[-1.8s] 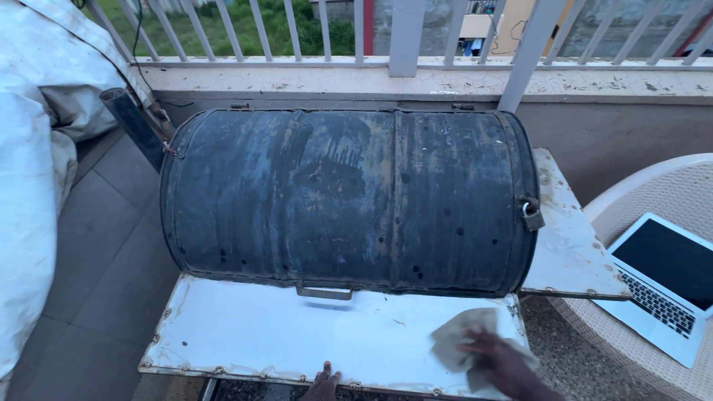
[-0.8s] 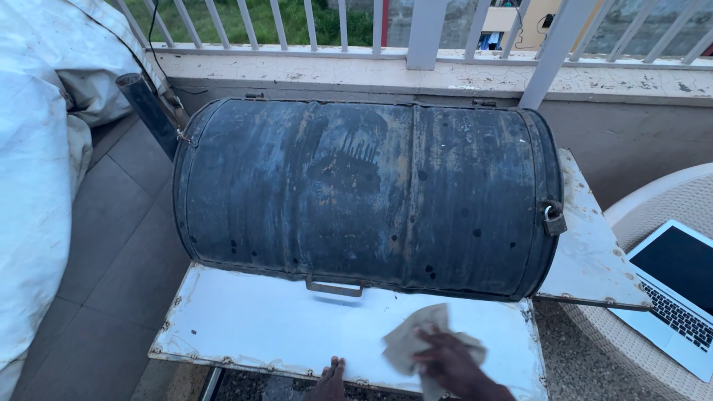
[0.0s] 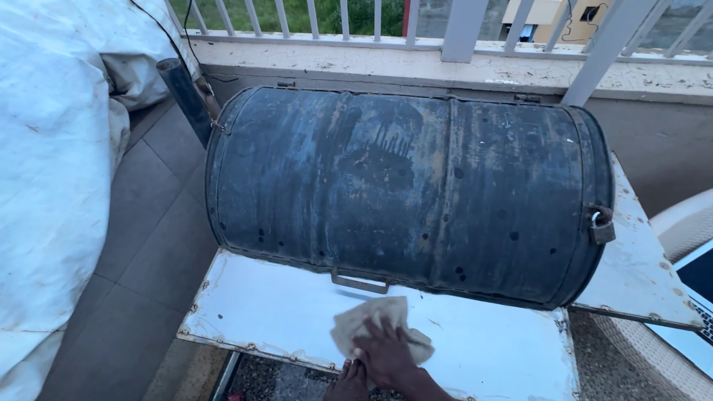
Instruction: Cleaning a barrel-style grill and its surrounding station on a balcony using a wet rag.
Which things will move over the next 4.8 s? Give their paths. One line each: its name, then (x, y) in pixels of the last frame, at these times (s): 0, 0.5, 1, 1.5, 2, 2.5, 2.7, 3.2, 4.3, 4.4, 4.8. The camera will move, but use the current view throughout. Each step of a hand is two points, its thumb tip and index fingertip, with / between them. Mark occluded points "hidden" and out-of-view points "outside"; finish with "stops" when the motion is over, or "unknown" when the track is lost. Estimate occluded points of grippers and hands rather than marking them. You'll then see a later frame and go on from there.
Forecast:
beige cleaning rag: (377, 330) (481, 344) (452, 329) (371, 347) (504, 353) (397, 321) (349, 316) (454, 354) (403, 335) (427, 328) (486, 325)
left hand: (359, 378)/(364, 360) (366, 380)/(356, 345) (333, 389)/(324, 348) (331, 389)/(329, 348) (330, 382)/(325, 348) (328, 388)/(328, 346) (320, 381)/(329, 349) (319, 384)/(326, 346) (333, 349)/(324, 325) (335, 350)/(322, 317) (322, 330)/(321, 321)
right hand: (357, 351)/(353, 342) (471, 360)/(468, 333) (420, 338)/(429, 307) (365, 383)/(349, 359) (491, 374)/(490, 340) (367, 324)/(375, 298) (327, 335)/(327, 313) (448, 382)/(437, 360) (403, 354)/(391, 345) (442, 330)/(422, 318) (461, 317)/(463, 295)

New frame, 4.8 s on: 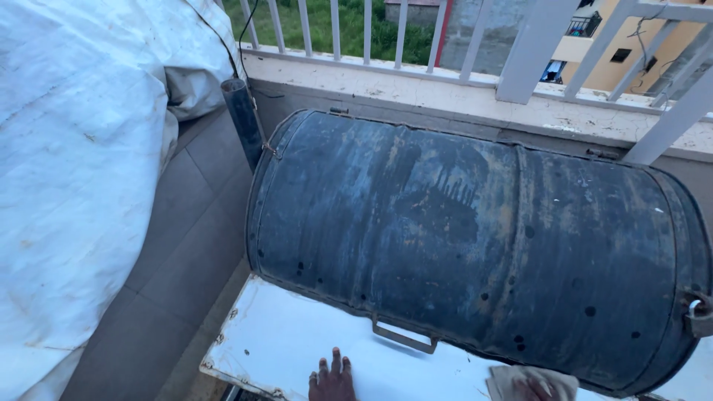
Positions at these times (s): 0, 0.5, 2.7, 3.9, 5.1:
beige cleaning rag: (531, 385) (401, 364) outside outside outside
left hand: (347, 368)/(345, 357) (350, 391)/(350, 362) (401, 385)/(407, 393) outside/(410, 366) outside/(412, 360)
right hand: (503, 372)/(505, 346) (359, 370)/(374, 342) outside outside/(506, 394) outside/(601, 397)

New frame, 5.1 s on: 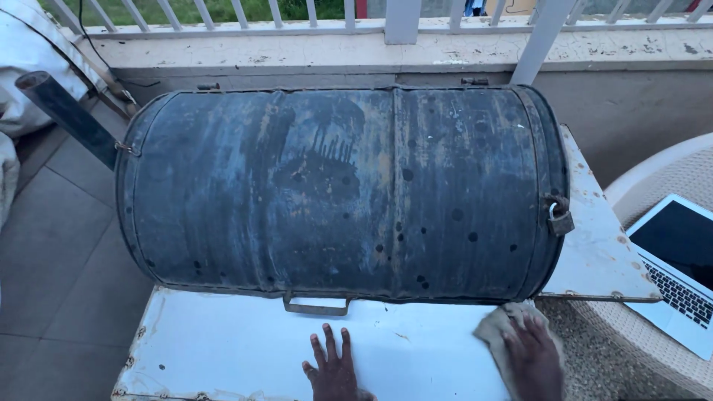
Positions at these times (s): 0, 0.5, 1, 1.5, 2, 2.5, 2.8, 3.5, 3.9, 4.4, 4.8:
beige cleaning rag: (515, 340) (399, 354) (497, 338) (481, 344) (482, 344) (482, 344) (483, 344) (484, 344) (483, 343) (423, 347) (438, 365)
left hand: (378, 400)/(344, 330) (355, 364)/(344, 327) (345, 353)/(348, 325) (376, 394)/(344, 328) (379, 397)/(344, 328) stops
right hand: (506, 341)/(510, 320) (378, 380)/(373, 357) (483, 347)/(483, 326) (462, 344)/(468, 322) (462, 345)/(468, 323) (463, 344)/(468, 323) (463, 344)/(468, 323) (463, 343)/(468, 322) (457, 341)/(466, 317) (401, 366)/(404, 332) (418, 391)/(415, 360)

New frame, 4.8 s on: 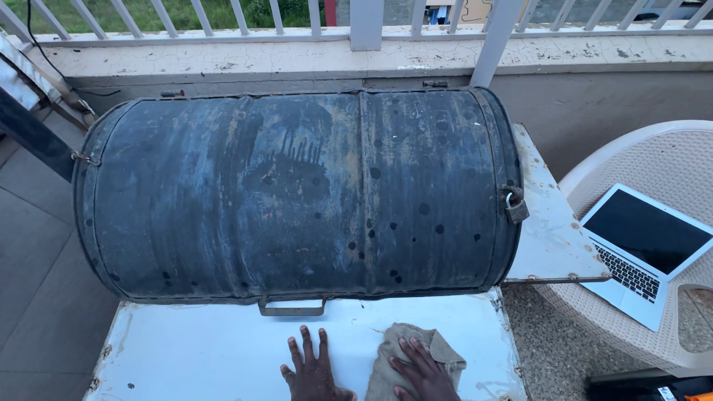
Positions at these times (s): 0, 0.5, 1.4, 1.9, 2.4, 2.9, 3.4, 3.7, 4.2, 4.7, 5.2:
beige cleaning rag: (412, 359) (427, 346) (423, 355) (413, 332) (434, 344) (397, 341) (458, 344) (443, 342) (258, 338) (270, 375) (423, 337)
left hand: (358, 396)/(320, 331) (357, 399)/(320, 330) (360, 400)/(322, 331) outside/(321, 331) (325, 375)/(286, 327) (323, 381)/(287, 331) (297, 383)/(289, 337) (263, 385)/(262, 368) outside outside/(220, 388) outside/(227, 394)
right hand: (394, 386)/(390, 357) (413, 364)/(419, 330) (409, 380)/(409, 347) (388, 332)/(412, 305) (427, 364)/(426, 321) (360, 351)/(381, 315) (438, 369)/(444, 325) (408, 340)/(428, 313) (221, 354)/(231, 319) outside/(238, 398) (411, 355)/(402, 329)

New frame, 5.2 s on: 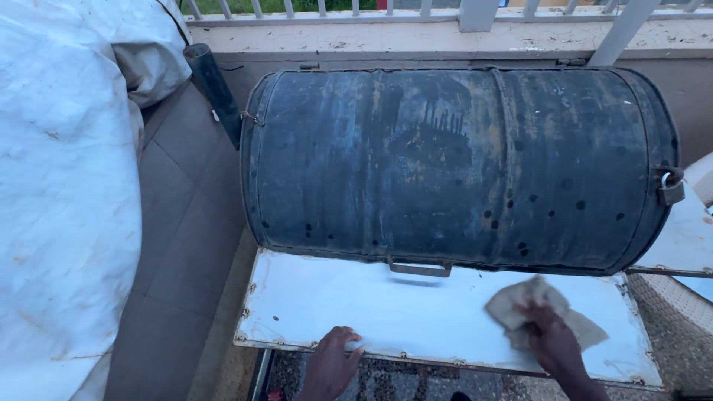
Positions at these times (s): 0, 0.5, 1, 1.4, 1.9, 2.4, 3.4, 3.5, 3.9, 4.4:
beige cleaning rag: (540, 314) (443, 335) (510, 325) (560, 318) (422, 327) (605, 330) (526, 327) (556, 321) (503, 304) (358, 296)
left hand: (360, 347)/(359, 339) (376, 348)/(377, 334) (394, 335)/(393, 318) (393, 332)/(396, 322) (398, 348)/(392, 293) (396, 357)/(379, 293) (399, 353)/(385, 294) (399, 353)/(385, 294) (395, 352)/(381, 293) (326, 322)/(315, 302)
right hand: (527, 330)/(516, 305) (400, 362)/(414, 322) unknown

